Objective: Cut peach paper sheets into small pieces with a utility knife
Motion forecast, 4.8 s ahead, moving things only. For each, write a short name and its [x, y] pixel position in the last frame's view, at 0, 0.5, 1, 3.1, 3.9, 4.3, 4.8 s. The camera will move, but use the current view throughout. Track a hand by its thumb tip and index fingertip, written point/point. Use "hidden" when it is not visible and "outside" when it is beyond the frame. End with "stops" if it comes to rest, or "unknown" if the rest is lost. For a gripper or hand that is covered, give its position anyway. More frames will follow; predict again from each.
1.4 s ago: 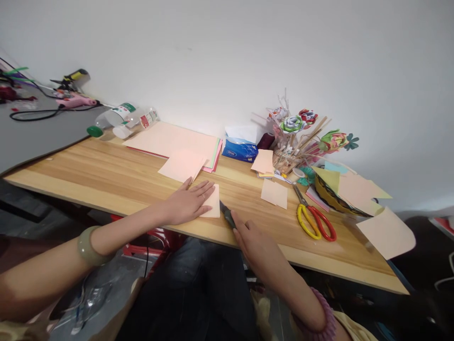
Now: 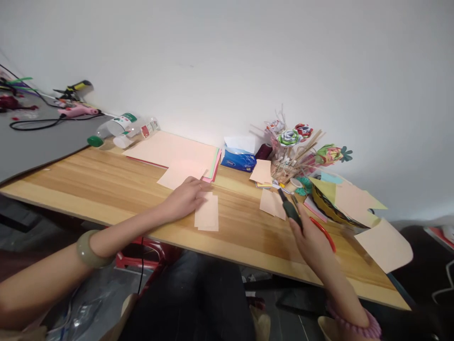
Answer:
dark green utility knife: [292, 211] [320, 217] [318, 218] [315, 225] stops
peach paper sheet: [207, 213] [208, 219] [269, 199] [266, 205] stops
peach paper sheet: [181, 175] [181, 175] [181, 175] [190, 218] [232, 238] [232, 241] [231, 243]
left hand: [205, 199]/[213, 190] [208, 210]/[208, 205] [268, 183]/[272, 168] unknown
right hand: [291, 219]/[296, 204] [318, 225]/[328, 218] [316, 225]/[327, 218] [204, 224]/[210, 191] [252, 243]/[255, 230] [252, 252]/[246, 239] [251, 250]/[246, 239]

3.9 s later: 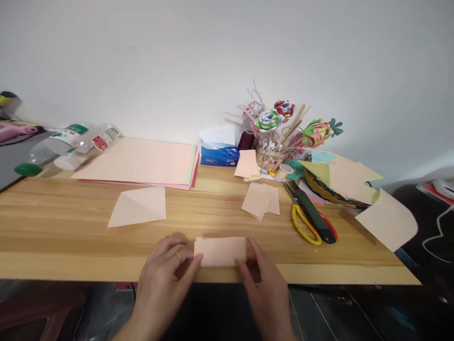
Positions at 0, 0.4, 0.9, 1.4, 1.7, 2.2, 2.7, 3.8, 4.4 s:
dark green utility knife: [311, 212] [311, 212] [311, 212] [311, 212] [311, 212] [311, 212] [311, 212] [311, 212] [305, 204]
peach paper sheet: [221, 251] [221, 257] [220, 259] [219, 260] [218, 261] [220, 260] [220, 255] [216, 253] [221, 267]
left hand: [198, 254]/[197, 258] [199, 253]/[199, 253] [196, 256]/[199, 254] [193, 262]/[198, 255] [192, 260]/[196, 258] [203, 261]/[220, 254] [193, 274]/[213, 261] [185, 294]/[205, 273] [218, 277]/[237, 283]
right hand: [242, 258]/[244, 239] [244, 266]/[235, 253] [243, 264]/[236, 251] [242, 264]/[236, 249] [243, 264]/[236, 249] [246, 261]/[245, 245] [204, 305]/[213, 260] [235, 283]/[238, 260] [309, 217]/[317, 202]

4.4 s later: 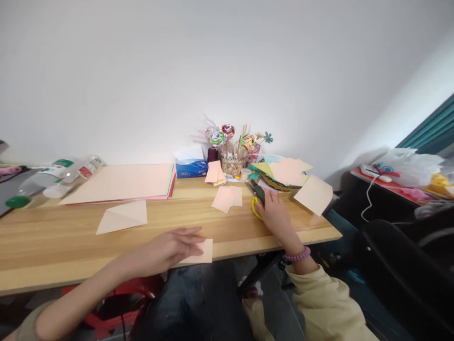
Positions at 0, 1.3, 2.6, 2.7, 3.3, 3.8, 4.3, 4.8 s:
dark green utility knife: [260, 193] [208, 260] [206, 255] [207, 255] [207, 249] [203, 241] [198, 231] [195, 223]
peach paper sheet: [196, 252] [181, 228] stops
left hand: [188, 248]/[204, 252] [183, 227]/[188, 212] unknown
right hand: [259, 201]/[264, 189] [221, 276]/[208, 258] [216, 272]/[203, 252] [217, 271]/[204, 251] [215, 266]/[204, 246] [211, 257]/[202, 237] [206, 246]/[199, 227] [200, 236]/[197, 219]

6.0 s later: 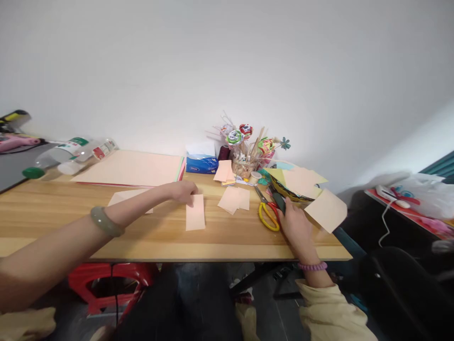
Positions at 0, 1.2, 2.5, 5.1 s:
dark green utility knife: [279, 202] [281, 212] stops
peach paper sheet: [195, 212] [232, 198] stops
peach paper sheet: [129, 198] [147, 215] [174, 235] hidden
left hand: [196, 204]/[195, 200] [133, 232]/[144, 223] [156, 237]/[158, 230] unknown
right hand: [280, 208]/[288, 200] [212, 224]/[208, 207] [191, 241]/[187, 234] unknown

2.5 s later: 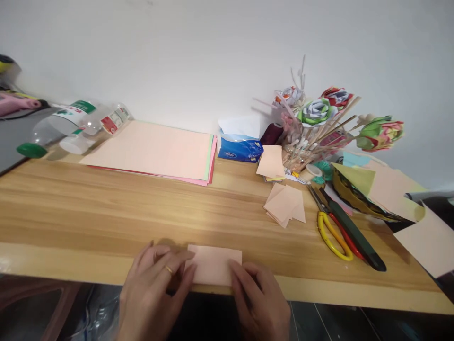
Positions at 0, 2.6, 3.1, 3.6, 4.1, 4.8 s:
peach paper sheet: [215, 265] hidden [216, 253] [216, 251] [227, 248] [222, 255]

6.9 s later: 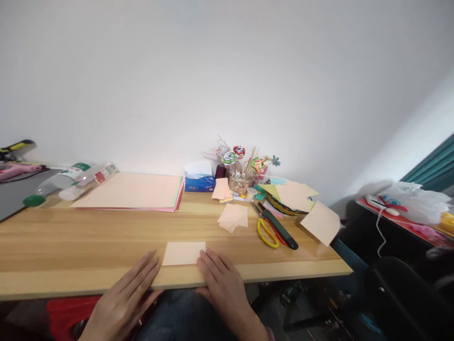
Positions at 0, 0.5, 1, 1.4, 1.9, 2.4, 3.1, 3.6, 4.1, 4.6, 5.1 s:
dark green utility knife: [279, 228] [279, 228] [269, 216] [273, 214] [203, 261] [201, 263] [195, 267] [196, 264] [196, 266] [194, 265] [194, 262]
peach paper sheet: [184, 253] [180, 257] [163, 247] [164, 240] [166, 234] [166, 235] [167, 236] [168, 235] [168, 237] stops
left hand: [154, 289]/[162, 266] [164, 290]/[179, 267] [159, 282]/[163, 250] [164, 246]/[175, 232] [170, 239]/[180, 225] stops
right hand: [193, 293]/[195, 261] [195, 308]/[196, 261] [263, 226]/[270, 214] [275, 222]/[277, 212] [218, 276]/[199, 256] [222, 277]/[197, 258] [203, 284]/[191, 261] [205, 281]/[192, 258] [204, 284]/[192, 261] [199, 280]/[189, 257] [202, 278]/[191, 254]

